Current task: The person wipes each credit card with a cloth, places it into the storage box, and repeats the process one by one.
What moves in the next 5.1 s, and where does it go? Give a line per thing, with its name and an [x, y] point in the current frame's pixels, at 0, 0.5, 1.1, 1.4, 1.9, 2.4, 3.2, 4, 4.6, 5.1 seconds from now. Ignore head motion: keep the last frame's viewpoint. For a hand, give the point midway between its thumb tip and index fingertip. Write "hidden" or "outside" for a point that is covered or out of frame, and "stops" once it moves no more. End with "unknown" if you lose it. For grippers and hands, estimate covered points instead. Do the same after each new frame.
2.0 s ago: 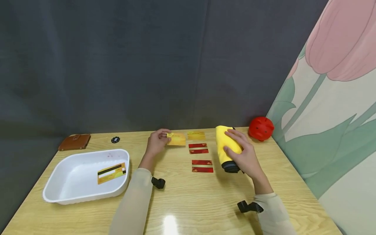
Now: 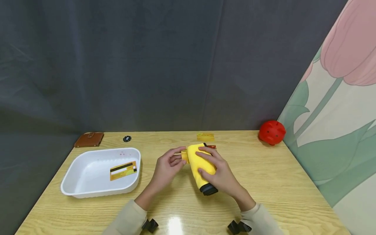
folded yellow cloth: [201, 168] [202, 167] [217, 159] [220, 157] [222, 157] [222, 157] [221, 158] [206, 165] [199, 170] [219, 159]
yellow credit card: [185, 157] [185, 156] [188, 152] [190, 152] [186, 151] [185, 150] [182, 148] [186, 156] [181, 156] [192, 158]
left hand: [190, 155] [190, 155] [185, 152] [184, 153] [181, 150] [180, 153] [178, 149] [186, 154] stops
right hand: [201, 162] [201, 161] [217, 152] [220, 150] [222, 149] [222, 149] [221, 149] [206, 159] [198, 164] [219, 151]

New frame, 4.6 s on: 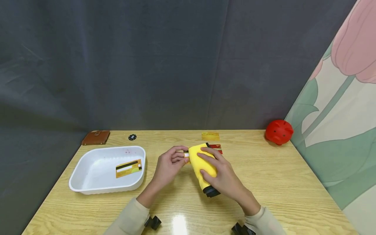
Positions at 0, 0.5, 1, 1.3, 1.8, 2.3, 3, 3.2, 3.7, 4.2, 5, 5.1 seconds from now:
folded yellow cloth: [203, 169] [224, 158] [236, 152] [236, 152] [236, 153] [236, 153] [235, 153] [235, 153] [234, 153] [236, 153] [239, 151] [240, 151]
yellow credit card: [185, 155] [197, 157] [165, 149] [139, 151] [124, 157] [129, 160] [130, 158] [129, 158] [128, 159] [129, 162] [132, 166] [132, 166]
left hand: [193, 155] [193, 155] [159, 149] [133, 151] [119, 154] [124, 155] [125, 156] [123, 158] [122, 157] [123, 157] [129, 152] [133, 150]
right hand: [203, 163] [224, 151] [237, 144] [237, 144] [237, 144] [236, 144] [236, 145] [236, 145] [235, 145] [237, 145] [240, 143] [241, 143]

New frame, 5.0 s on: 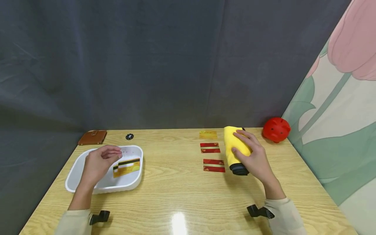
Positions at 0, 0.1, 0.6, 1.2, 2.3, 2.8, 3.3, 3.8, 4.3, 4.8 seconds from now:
folded yellow cloth: [237, 150] [238, 150] [241, 149] [254, 146] [262, 145] [262, 145] [262, 145] [256, 145] [238, 149] [220, 155]
red credit card with gold stripe: [214, 165] [214, 165] [214, 165] [214, 165] [214, 165] [214, 164] [210, 163] [189, 151] [188, 150] [190, 154]
left hand: [126, 152] [130, 150] [170, 148] [208, 162] [213, 166] [213, 165] [209, 159] [186, 152] [184, 151] [185, 154]
right hand: [237, 142] [238, 141] [242, 140] [256, 137] [264, 135] [264, 135] [264, 135] [257, 136] [238, 140] [221, 148]

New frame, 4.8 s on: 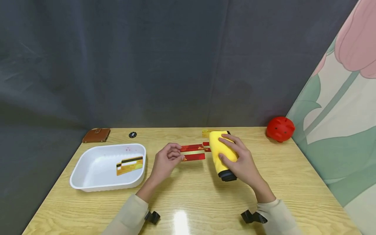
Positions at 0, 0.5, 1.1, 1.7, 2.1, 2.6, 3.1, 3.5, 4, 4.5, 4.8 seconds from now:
folded yellow cloth: [223, 155] [213, 161] [204, 166] [206, 164] [221, 157] [226, 154] stops
right hand: [223, 148] [213, 154] [203, 161] [206, 159] [220, 150] [226, 147] [227, 147] [227, 146] [228, 146] [227, 146] [225, 147]

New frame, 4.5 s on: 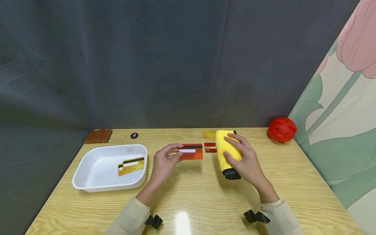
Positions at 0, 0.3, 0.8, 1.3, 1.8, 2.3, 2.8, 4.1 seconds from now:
folded yellow cloth: [228, 154] [226, 155] [217, 160] [208, 165] [203, 169] [217, 161] [226, 155] [240, 150]
red credit card with gold stripe: [190, 151] [192, 151] [194, 152] [191, 154] [188, 154] [196, 153] [188, 147] [126, 161]
left hand: [187, 150] [189, 151] [191, 153] [195, 153] [194, 153] [193, 153] [183, 149] [121, 156]
right hand: [228, 147] [226, 147] [217, 153] [207, 159] [203, 164] [217, 154] [228, 148] [241, 142]

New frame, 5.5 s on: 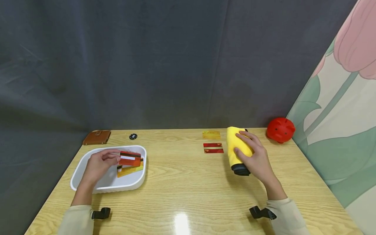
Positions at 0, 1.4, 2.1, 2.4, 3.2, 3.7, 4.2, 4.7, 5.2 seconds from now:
folded yellow cloth: [239, 151] [243, 149] [250, 146] [250, 147] [250, 147] [250, 147] [247, 147] [239, 150] [229, 154]
red credit card with gold stripe: [129, 159] [130, 169] stops
red credit card with gold stripe: [213, 148] [213, 148] [213, 148] [213, 148] [214, 147] [212, 145] [210, 146] [190, 147] [189, 145]
left hand: [124, 154] [176, 144] [210, 146] [211, 146] [211, 148] [208, 143] [202, 146] [185, 151] [184, 149]
right hand: [240, 142] [244, 141] [252, 138] [252, 138] [252, 138] [252, 138] [247, 139] [239, 141] [229, 147]

